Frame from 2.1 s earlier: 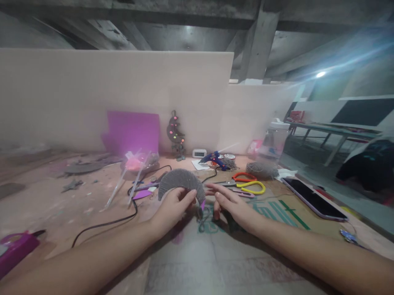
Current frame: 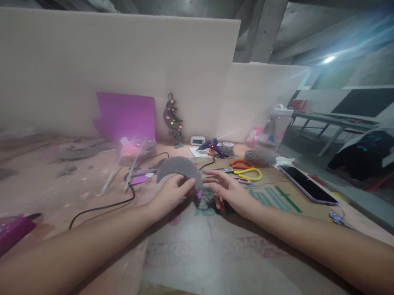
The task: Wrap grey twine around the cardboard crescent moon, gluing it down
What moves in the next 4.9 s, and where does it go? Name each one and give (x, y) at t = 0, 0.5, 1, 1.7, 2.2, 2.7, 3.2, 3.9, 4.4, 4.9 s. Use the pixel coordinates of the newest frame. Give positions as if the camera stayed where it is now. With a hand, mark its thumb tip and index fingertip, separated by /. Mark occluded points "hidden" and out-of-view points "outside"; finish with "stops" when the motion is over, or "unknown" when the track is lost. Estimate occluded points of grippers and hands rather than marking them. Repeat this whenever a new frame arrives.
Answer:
right hand: (207, 184)/(204, 174) (203, 190)/(202, 182) (209, 185)/(222, 193) (202, 197)/(206, 193) (206, 191)/(208, 199) (207, 187)/(210, 195) (207, 185)/(204, 186) (207, 188)/(204, 189) (207, 191)/(205, 190) (207, 192)/(204, 190)

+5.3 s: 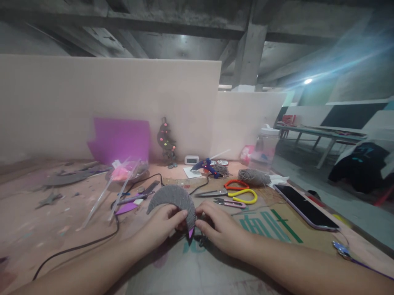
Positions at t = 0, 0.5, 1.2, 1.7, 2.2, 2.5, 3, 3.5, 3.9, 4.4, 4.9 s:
twine-wrapped cardboard crescent moon: (174, 195) (174, 195) (175, 196) (179, 194) (179, 188) (175, 185) (176, 185) (177, 186) (179, 187) (182, 191) (183, 191)
grey twine strand: (201, 239) (201, 240) (201, 240) (201, 243) (201, 244) (196, 241) (203, 228) (204, 230) (199, 239) (199, 241) (200, 243)
left hand: (188, 210)/(182, 228) (189, 211)/(183, 228) (191, 215)/(184, 230) (191, 217)/(180, 230) (190, 234)/(194, 212) (188, 226)/(191, 209) (185, 225)/(188, 208) (185, 226)/(190, 210) (188, 228)/(191, 212) (190, 235)/(195, 216) (189, 232)/(194, 217)
right hand: (197, 222)/(194, 220) (198, 222)/(195, 219) (194, 215)/(198, 223) (196, 212)/(202, 222) (195, 212)/(197, 222) (196, 217)/(193, 212) (199, 212)/(196, 212) (202, 207)/(197, 196) (193, 225)/(188, 214) (193, 223)/(200, 230) (192, 224)/(199, 232)

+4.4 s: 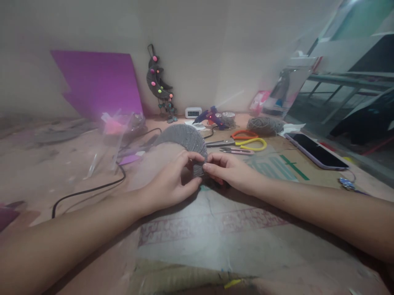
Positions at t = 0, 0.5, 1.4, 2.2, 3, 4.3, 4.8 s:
left hand: (198, 178)/(203, 161) (197, 175)/(201, 162) (189, 157)/(189, 149) (188, 160)/(192, 154) (190, 159)/(192, 157) (201, 174)/(201, 157) (199, 172)/(200, 160)
right hand: (201, 166)/(209, 173) (200, 168)/(208, 175) (206, 159)/(212, 164) (205, 159)/(212, 164) (205, 161)/(211, 165) (204, 162)/(211, 168) (202, 164)/(209, 170)

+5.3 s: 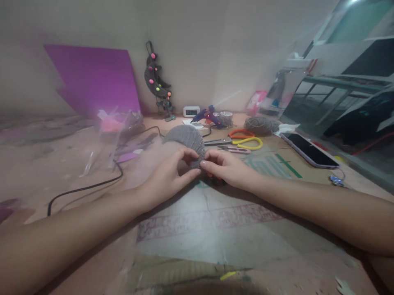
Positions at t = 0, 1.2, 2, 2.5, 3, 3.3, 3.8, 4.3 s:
twine-wrapped cardboard crescent moon: (187, 137) (186, 138) (186, 138) (187, 137) (183, 147) (188, 154) (201, 138) (187, 138)
left hand: (198, 170)/(197, 159) (196, 165)/(193, 157) (195, 163)/(193, 157) (195, 164)/(193, 159) (197, 160)/(188, 169) (192, 155)/(189, 163) (192, 154)/(189, 157) (190, 148)/(187, 156)
right hand: (199, 163)/(206, 170) (199, 165)/(203, 167) (198, 170)/(201, 171) (197, 172)/(201, 173) (202, 173)/(202, 173) (200, 176)/(200, 174) (200, 169)/(201, 164) (200, 170)/(195, 160)

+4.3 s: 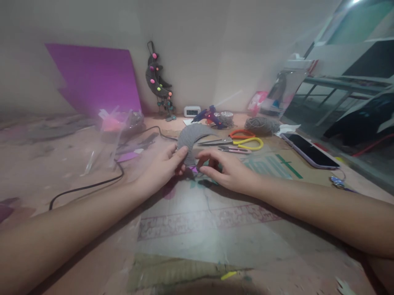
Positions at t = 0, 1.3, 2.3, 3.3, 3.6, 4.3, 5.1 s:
twine-wrapped cardboard crescent moon: (188, 138) (174, 128) (167, 128) (170, 130) (170, 131) (165, 133) (166, 134)
blue hot glue gun: (207, 114) (207, 114) (207, 114) (230, 116) (230, 148) (221, 157) (222, 157)
left hand: (191, 148)/(188, 156) (189, 145)/(184, 152) (183, 139)/(181, 147) (183, 143)/(179, 148) (182, 143)/(179, 148) (182, 145)/(182, 150) (183, 146)/(183, 153)
right hand: (200, 170)/(196, 160) (214, 156)/(212, 155) (211, 123)/(215, 119) (223, 129)/(222, 132) (223, 158)/(224, 160) (216, 162)/(225, 162) (215, 162)/(224, 165)

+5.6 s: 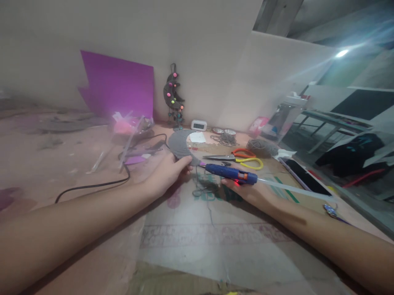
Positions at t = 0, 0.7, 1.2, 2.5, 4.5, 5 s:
blue hot glue gun: (230, 173) (232, 170) (231, 168) (213, 132) stops
grey twine strand: (203, 192) (203, 192) (203, 192) (203, 192) (203, 192) (216, 203)
right hand: (221, 177)/(228, 180) (224, 175)/(227, 176) (223, 173)/(224, 171) (217, 136)/(217, 135) unknown

